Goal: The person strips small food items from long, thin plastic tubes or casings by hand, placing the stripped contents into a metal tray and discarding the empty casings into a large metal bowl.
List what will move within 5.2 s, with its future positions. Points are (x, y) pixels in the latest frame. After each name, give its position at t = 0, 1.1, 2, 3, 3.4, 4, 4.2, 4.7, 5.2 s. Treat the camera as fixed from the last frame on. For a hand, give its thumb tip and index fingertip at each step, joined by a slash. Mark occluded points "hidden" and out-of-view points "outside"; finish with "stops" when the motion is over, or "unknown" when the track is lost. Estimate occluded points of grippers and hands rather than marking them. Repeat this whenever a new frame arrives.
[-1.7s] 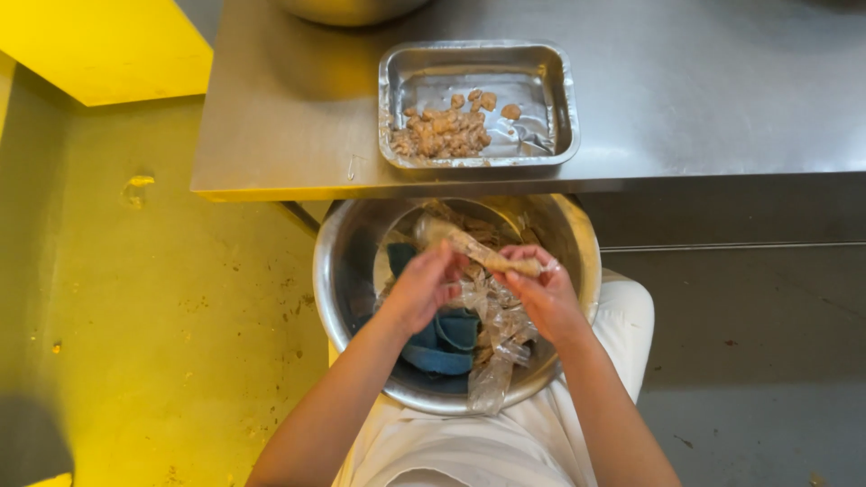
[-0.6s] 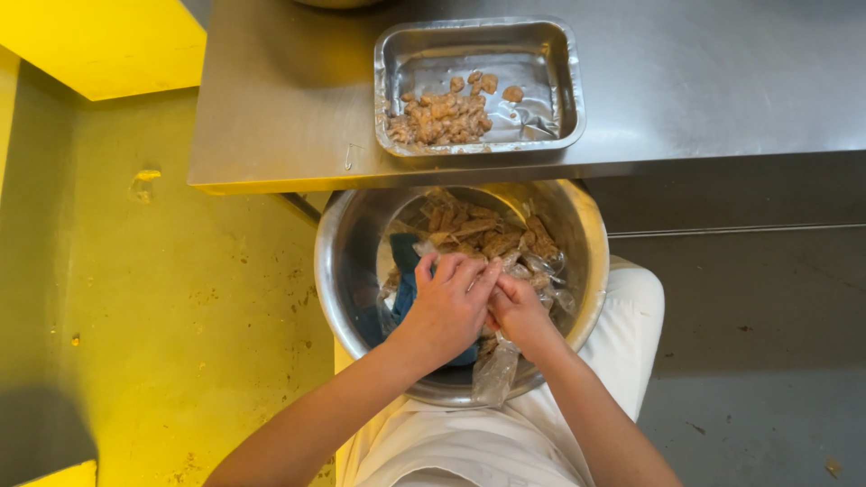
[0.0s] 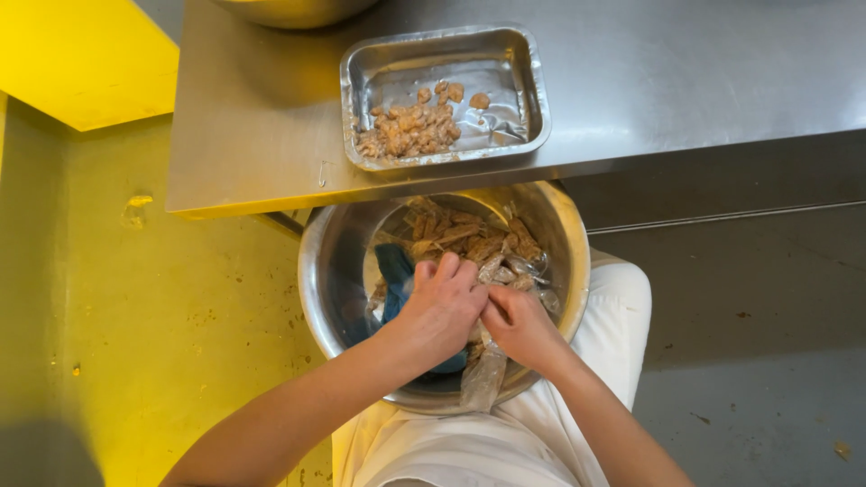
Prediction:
blue cloth: (398, 287) (398, 287) (398, 287) (398, 287) (398, 287) (398, 287) (409, 337) (411, 321) (411, 328)
small sausage in clear casing: (484, 300) (443, 262) (450, 276) (471, 300) (456, 320) (457, 342) (465, 340) (429, 327) hidden
left hand: (481, 308)/(473, 305) (455, 277)/(465, 289) (362, 219)/(372, 215) (459, 310)/(461, 300) (451, 322)/(450, 316) (433, 299)/(434, 294) (410, 314)/(406, 310) (403, 300)/(408, 303) (372, 239)/(372, 219)
right hand: (486, 304)/(486, 315) (478, 245)/(467, 250) (478, 264)/(477, 262) (472, 300)/(473, 297) (458, 319)/(467, 307) (452, 322)/(440, 326) (460, 315)/(449, 318) (435, 334)/(431, 344) (438, 251)/(433, 224)

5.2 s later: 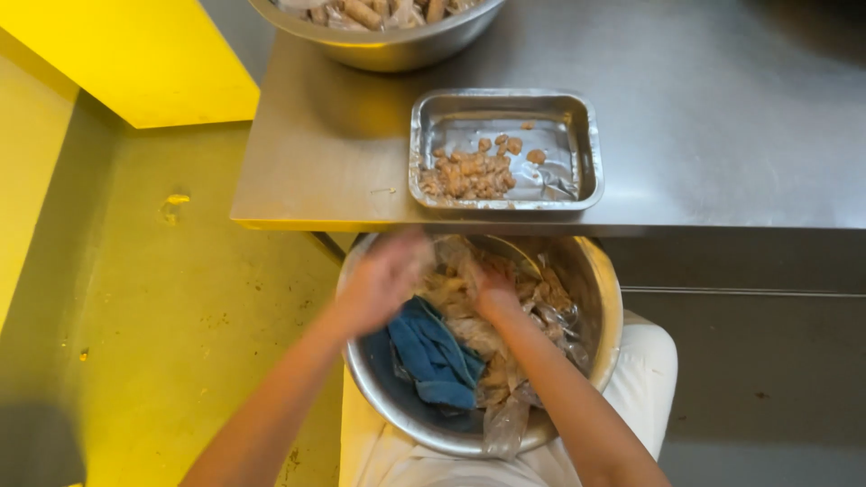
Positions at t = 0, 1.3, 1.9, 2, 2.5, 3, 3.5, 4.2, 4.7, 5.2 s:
small sausage in clear casing: (467, 268) (490, 357) (509, 340) (525, 351) (613, 331) (559, 329) (470, 347) (483, 326) (488, 337) (503, 353)
left hand: (424, 270)/(426, 251) (431, 255)/(441, 249) (502, 360)/(495, 357) (514, 360)/(508, 348) (426, 222)/(451, 157) (447, 267)/(460, 226) (461, 314)/(469, 326) (413, 255)/(429, 251) (393, 203)/(405, 204) (494, 364)/(499, 349)
right hand: (469, 288)/(467, 261) (490, 346)/(478, 351) (508, 353)/(508, 364) (532, 349)/(526, 360) (615, 349)/(595, 350) (568, 347)/(558, 338) (488, 319)/(485, 322) (512, 312)/(507, 308) (514, 326)/(510, 319) (507, 356)/(504, 352)

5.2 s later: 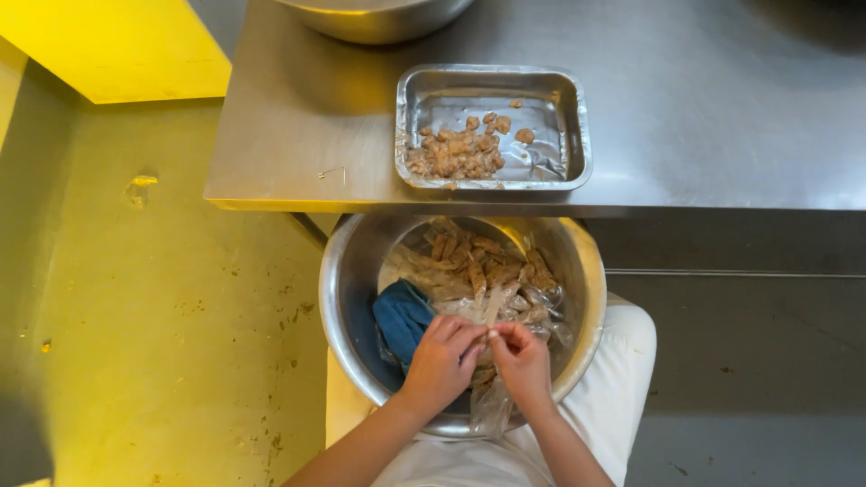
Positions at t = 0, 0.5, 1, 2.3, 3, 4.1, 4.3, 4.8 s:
small sausage in clear casing: (489, 333) (472, 371) (474, 372) hidden hidden hidden hidden hidden
small sausage in clear casing: hidden hidden hidden (456, 328) (478, 287) (505, 327) (595, 335) (479, 318)
left hand: (481, 344)/(486, 329) (465, 369)/(465, 366) (454, 323)/(453, 319) (467, 361)/(459, 302) (486, 253)/(499, 270) (492, 327)/(488, 314) (446, 168)/(448, 161) (486, 317)/(497, 324)
right hand: (492, 336)/(490, 332) (471, 367)/(478, 357) (476, 346)/(461, 350) (467, 322)/(459, 314) (489, 286)/(476, 280) (514, 332)/(510, 345) (606, 333)/(595, 353) (486, 297)/(479, 299)

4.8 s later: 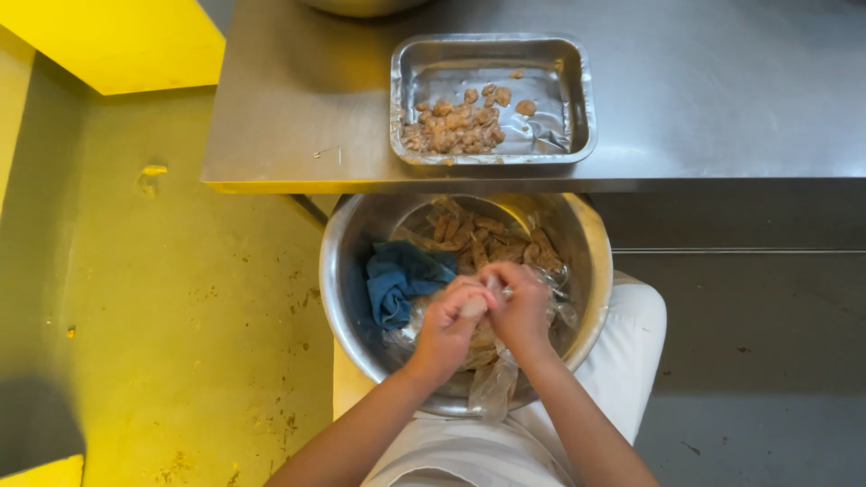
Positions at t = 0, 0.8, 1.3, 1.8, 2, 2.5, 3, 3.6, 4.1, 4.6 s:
blue cloth: (403, 280) (403, 280) (403, 280) (384, 272) (408, 282) (427, 294) (397, 291) stops
small sausage in clear casing: (480, 299) (480, 330) (475, 342) (490, 336) (491, 332) (448, 311) outside hidden hidden hidden
small sausage in clear casing: hidden hidden hidden hidden hidden hidden (491, 274) (473, 330) (490, 319) (541, 289)
left hand: (487, 297)/(498, 305) (477, 332)/(475, 328) (470, 335)/(474, 331) (449, 260)/(441, 234) (463, 302)/(464, 288) (419, 286)/(419, 278) (341, 136)/(319, 67) (447, 227)/(458, 246) (483, 309)/(497, 286) (490, 260)/(492, 243)
right hand: (487, 278)/(481, 279) (485, 328)/(480, 317) (478, 342)/(473, 334) (490, 310)/(480, 311) (488, 312)/(479, 311) (452, 317)/(446, 324) (494, 277)/(492, 275) (480, 304)/(475, 312) (476, 292)/(464, 300) (550, 299)/(540, 311)

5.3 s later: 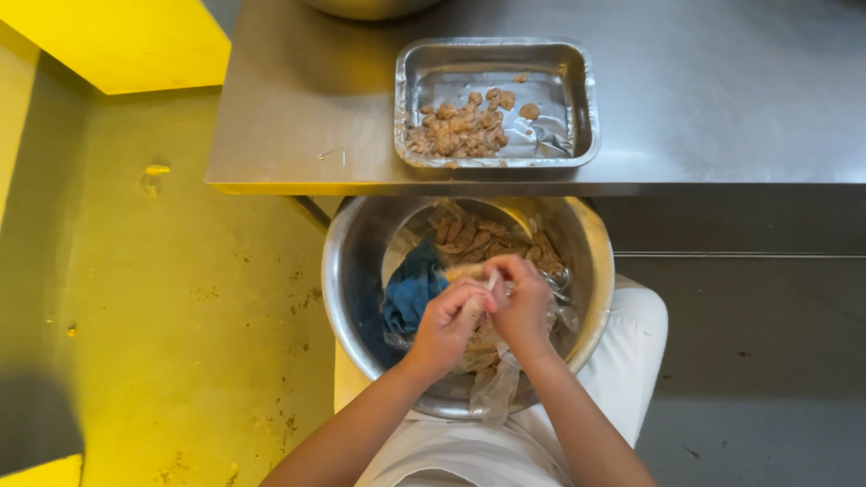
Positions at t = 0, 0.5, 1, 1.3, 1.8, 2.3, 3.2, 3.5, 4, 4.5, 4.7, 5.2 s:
blue cloth: (413, 288) (413, 288) (413, 288) (413, 288) (422, 288) (435, 316) (403, 286) stops
small sausage in clear casing: (467, 275) (480, 287) (477, 341) (471, 342) (478, 356) (452, 347) hidden hidden hidden hidden hidden hidden
small sausage in clear casing: hidden hidden hidden hidden hidden hidden (450, 248) (464, 266) (472, 318) (472, 307) (505, 307) (544, 284)
left hand: (489, 294)/(498, 306) (482, 298)/(482, 286) (473, 340)/(471, 332) (463, 342)/(469, 342) (437, 292)/(436, 268) (439, 308)/(445, 317) (418, 216)/(425, 185) (464, 236)/(472, 238) (434, 229)/(443, 236) (467, 315)/(462, 317) (484, 305)/(483, 291) (427, 219)/(442, 173)
right hand: (490, 271)/(485, 268) (491, 298)/(489, 291) (478, 339)/(481, 328) (476, 346)/(472, 337) (477, 331)/(464, 336) (453, 342)/(452, 351) (455, 257)/(459, 258) (463, 254)/(453, 256) (476, 309)/(469, 316) (472, 315)/(473, 329) (516, 309)/(511, 324) (543, 299)/(538, 300)

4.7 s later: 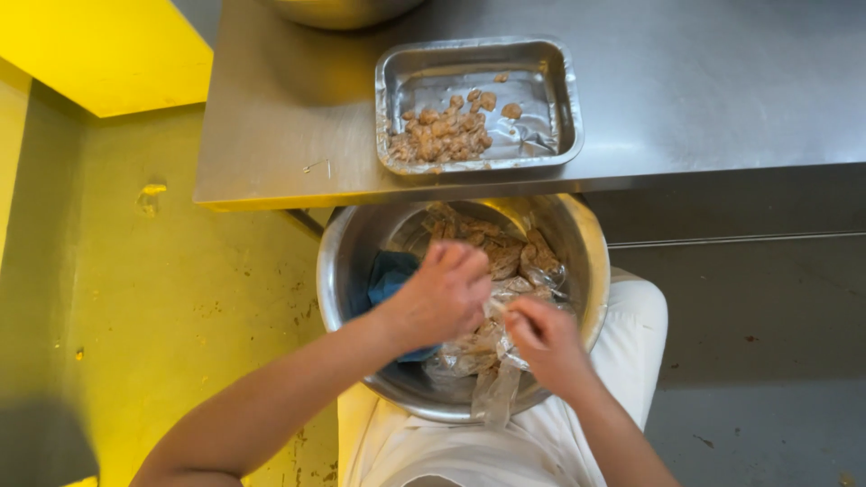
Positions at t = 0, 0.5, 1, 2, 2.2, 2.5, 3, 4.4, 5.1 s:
blue cloth: (392, 281) (392, 281) (392, 281) (392, 281) (392, 281) (408, 313) (425, 313) (371, 304) (371, 304)
small sausage in clear casing: (498, 311) (536, 286) (456, 308) (471, 344) (473, 349) (481, 337) (433, 333) hidden hidden
small sausage in clear casing: hidden hidden hidden hidden hidden hidden hidden (464, 330) (462, 309)
left hand: (477, 311)/(474, 297) (415, 228)/(426, 181) (450, 277)/(457, 287) (464, 348)/(466, 341) (461, 320)/(463, 312) (424, 304)/(423, 297) (409, 306)/(416, 311) (425, 235)/(435, 248) (456, 274)/(466, 281)
right hand: (510, 312)/(506, 328) (536, 301)/(531, 302) (473, 298)/(473, 292) (476, 346)/(466, 340) (471, 334)/(461, 333) (478, 310)/(469, 311) (441, 338)/(436, 348) (460, 298)/(453, 307) (467, 313)/(456, 322)

